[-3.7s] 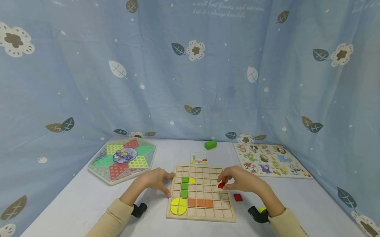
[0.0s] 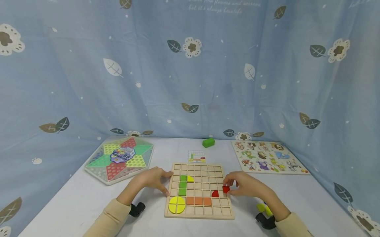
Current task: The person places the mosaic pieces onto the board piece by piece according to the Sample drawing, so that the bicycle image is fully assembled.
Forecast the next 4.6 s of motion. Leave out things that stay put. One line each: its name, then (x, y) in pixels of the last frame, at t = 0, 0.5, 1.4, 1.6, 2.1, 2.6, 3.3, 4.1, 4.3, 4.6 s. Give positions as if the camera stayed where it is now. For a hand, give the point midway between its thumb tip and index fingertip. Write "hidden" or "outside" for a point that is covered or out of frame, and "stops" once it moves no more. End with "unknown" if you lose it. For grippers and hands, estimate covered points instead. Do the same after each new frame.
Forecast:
right hand: (225, 192) (222, 196) (221, 196) (222, 194) (240, 192) (261, 200) (267, 202) (262, 197) stops

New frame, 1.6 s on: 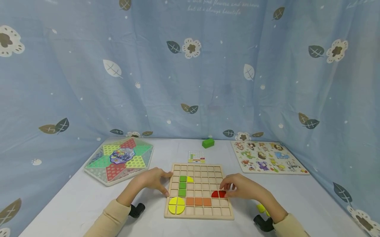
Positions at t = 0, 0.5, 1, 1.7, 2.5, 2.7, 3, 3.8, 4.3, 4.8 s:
yellow quarter-circle mosaic piece: (264, 198) (264, 198) (264, 198) (266, 197) (262, 194) (261, 192) (262, 192) (261, 193) (254, 190) (237, 190)
right hand: (222, 195) (240, 192) (260, 200) (267, 202) (262, 197) (261, 197) (260, 197) (261, 197) (255, 194) (238, 194)

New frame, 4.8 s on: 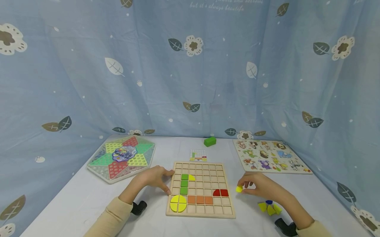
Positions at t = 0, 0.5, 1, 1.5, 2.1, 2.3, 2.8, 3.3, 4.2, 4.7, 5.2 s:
yellow quarter-circle mosaic piece: (239, 189) (227, 193) (218, 197) (218, 200) stops
yellow quarter-circle mosaic piece: (262, 207) (262, 207) (262, 207) (262, 207) (262, 207) (262, 207) (262, 207) (262, 207) (258, 206) (256, 205) (248, 201)
right hand: (240, 193) (227, 197) (218, 201) (217, 204) (218, 202) (221, 199) (236, 198) (259, 208) (258, 212) (254, 212) (246, 206)

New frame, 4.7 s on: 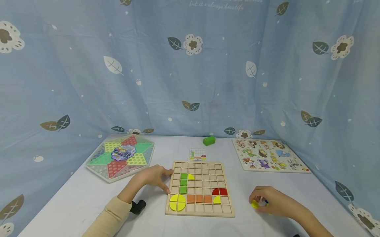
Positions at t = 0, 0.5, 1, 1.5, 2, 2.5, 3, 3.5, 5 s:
yellow quarter-circle mosaic piece: (255, 204) (247, 200) (229, 196) (224, 199) stops
right hand: (253, 211) (245, 205) (227, 200) (221, 204) (222, 204) (222, 203) (224, 200) (249, 205) (263, 215)

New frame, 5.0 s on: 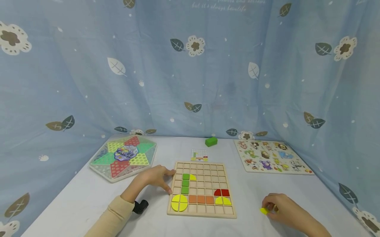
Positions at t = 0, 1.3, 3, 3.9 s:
yellow quarter-circle mosaic piece: (264, 211) (234, 204) (220, 208) (219, 209)
right hand: (265, 217) (234, 208) (219, 214) (220, 213)

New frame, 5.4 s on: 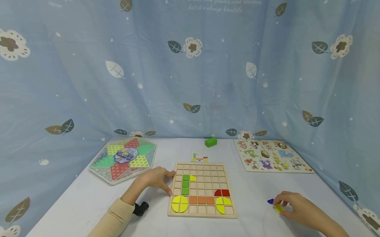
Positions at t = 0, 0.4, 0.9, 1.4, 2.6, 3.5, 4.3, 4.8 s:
yellow quarter-circle mosaic piece: (278, 209) (278, 209) (277, 207) (278, 212) (275, 212) (246, 208) (229, 208) (229, 209)
right hand: (276, 214) (279, 213) (276, 212) (277, 216) (274, 218) (244, 213) (227, 214) (229, 214)

